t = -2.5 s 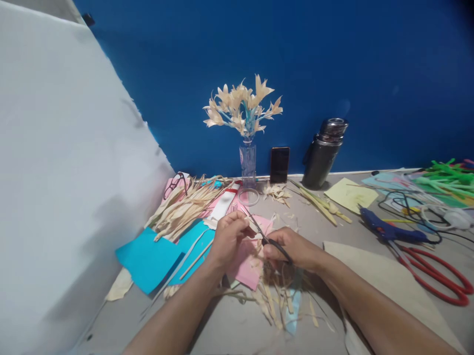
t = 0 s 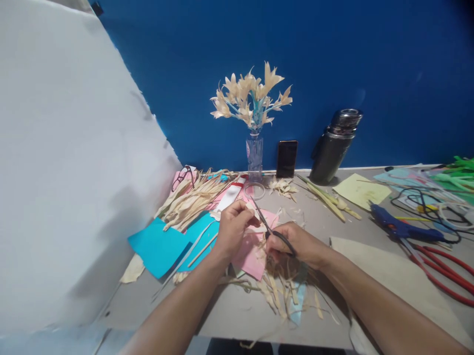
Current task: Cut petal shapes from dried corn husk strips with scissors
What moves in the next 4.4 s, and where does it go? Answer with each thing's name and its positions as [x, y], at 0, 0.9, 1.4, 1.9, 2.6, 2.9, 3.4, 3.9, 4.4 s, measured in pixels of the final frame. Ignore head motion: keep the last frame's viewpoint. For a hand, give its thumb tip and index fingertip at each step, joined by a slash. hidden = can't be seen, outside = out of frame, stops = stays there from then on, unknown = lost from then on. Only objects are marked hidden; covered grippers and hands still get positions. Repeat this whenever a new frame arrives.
short corn husk petal piece: [256, 229] [257, 228] [256, 226] [256, 226] [254, 223] [253, 211] [252, 210] stops

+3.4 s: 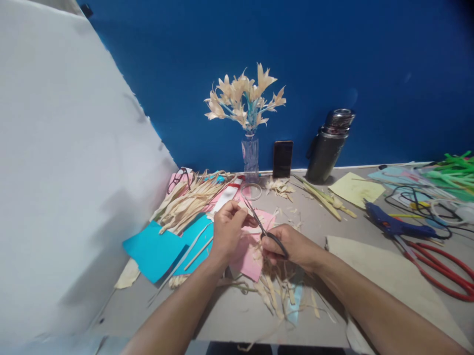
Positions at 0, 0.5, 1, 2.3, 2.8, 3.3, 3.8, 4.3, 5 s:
small black-handled scissors: [263, 230] [262, 230] [261, 230] [286, 211] [291, 209] [274, 215] [267, 221] [266, 224] [286, 207]
short corn husk petal piece: [247, 211] [245, 210] [245, 210] [266, 221] [265, 219] [253, 198] [252, 201] [252, 204] [266, 221]
left hand: [248, 210]/[245, 216] [246, 208]/[246, 214] [245, 209]/[245, 215] [266, 220]/[267, 220] [266, 221]/[265, 220] [258, 203]/[252, 207] [256, 206]/[255, 209] [254, 211]/[253, 211] [264, 217]/[259, 217]
right hand: [259, 241]/[269, 257] [259, 240]/[270, 261] [257, 244]/[271, 260] [276, 225]/[272, 225] [271, 221]/[275, 216] [269, 224]/[274, 240] [264, 228]/[267, 248] [263, 233]/[277, 251] [271, 223]/[274, 221]

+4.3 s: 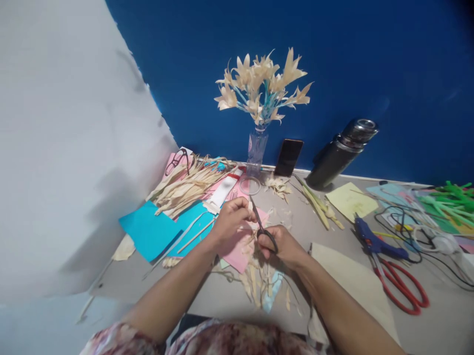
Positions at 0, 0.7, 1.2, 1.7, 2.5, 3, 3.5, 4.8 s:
small black-handled scissors: [261, 228] [283, 217] [260, 236] [260, 237] [260, 236] [291, 216] [295, 218] [309, 213]
short corn husk petal piece: [250, 207] [262, 227] [248, 209] [246, 210] [245, 207] [263, 222] [273, 226] [282, 222]
left hand: [251, 214]/[251, 214] [260, 224]/[256, 222] [248, 215]/[245, 214] [247, 215]/[243, 215] [248, 213]/[242, 214] [262, 219]/[256, 220] [283, 231]/[271, 232] [285, 229]/[280, 224]
right hand: [256, 237]/[266, 253] [266, 230]/[269, 227] [256, 253]/[259, 260] [254, 251]/[264, 263] [254, 250]/[268, 262] [271, 228]/[272, 216] [274, 233]/[279, 225] [285, 226]/[290, 219]

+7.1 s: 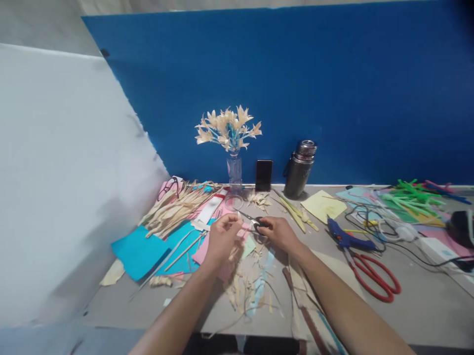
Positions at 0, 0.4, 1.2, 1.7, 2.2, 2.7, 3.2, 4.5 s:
small black-handled scissors: [253, 222] [252, 236] hidden hidden hidden hidden hidden [247, 236]
short corn husk petal piece: [239, 217] [247, 215] [255, 233] [253, 231] [252, 231] [254, 236] [254, 235] [253, 197]
left hand: [247, 221]/[242, 224] [250, 220]/[245, 223] [257, 234]/[252, 239] [255, 231]/[252, 235] [253, 235]/[250, 236] [255, 238]/[252, 239] [256, 237]/[252, 238] [253, 201]/[252, 202]
right hand: [258, 229]/[257, 229] [258, 240]/[259, 245] [255, 235]/[259, 231] [254, 231]/[258, 229] [254, 230]/[257, 229] [255, 230]/[257, 231] [256, 232]/[257, 231] [272, 207]/[273, 210]

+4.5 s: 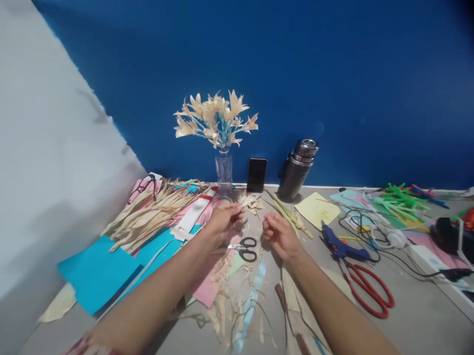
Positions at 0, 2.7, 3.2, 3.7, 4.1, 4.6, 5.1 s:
small black-handled scissors: [237, 247] [237, 247] [239, 248] [241, 236] [239, 243] [236, 257] [236, 257]
thin corn husk strip: hidden hidden hidden hidden [209, 245] [235, 237] [235, 251]
left hand: [245, 208]/[243, 208] [213, 251]/[214, 256] [201, 282]/[204, 292] [210, 261]/[210, 266] [207, 247]/[211, 252] [228, 242]/[225, 251] [232, 253]/[230, 264]

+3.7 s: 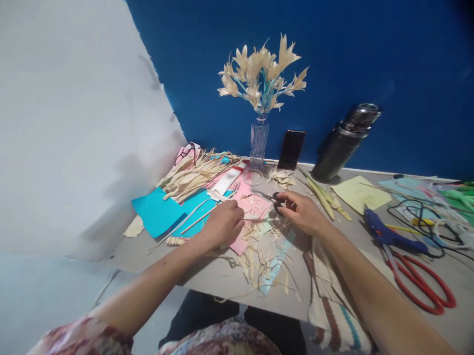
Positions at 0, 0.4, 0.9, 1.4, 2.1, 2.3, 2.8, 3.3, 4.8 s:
small black-handled scissors: [273, 200] [268, 208] [267, 215] stops
thin corn husk strip: hidden [241, 203] [266, 200] [264, 213] [265, 210] [265, 209] [264, 209] [265, 212] [271, 206]
left hand: [241, 218]/[240, 223] [240, 205]/[243, 210] [260, 202]/[257, 210] [262, 214]/[259, 223] [261, 215]/[258, 222] [258, 211]/[256, 220] [256, 211]/[254, 217] [258, 215]/[256, 222] [259, 211]/[264, 209]
right hand: [280, 208]/[275, 201] [280, 215]/[279, 211] [280, 215]/[269, 199] [267, 215]/[270, 218] [273, 214]/[271, 215] [275, 212]/[269, 196] [269, 212]/[272, 219] [268, 217]/[271, 224] [276, 199]/[268, 215]

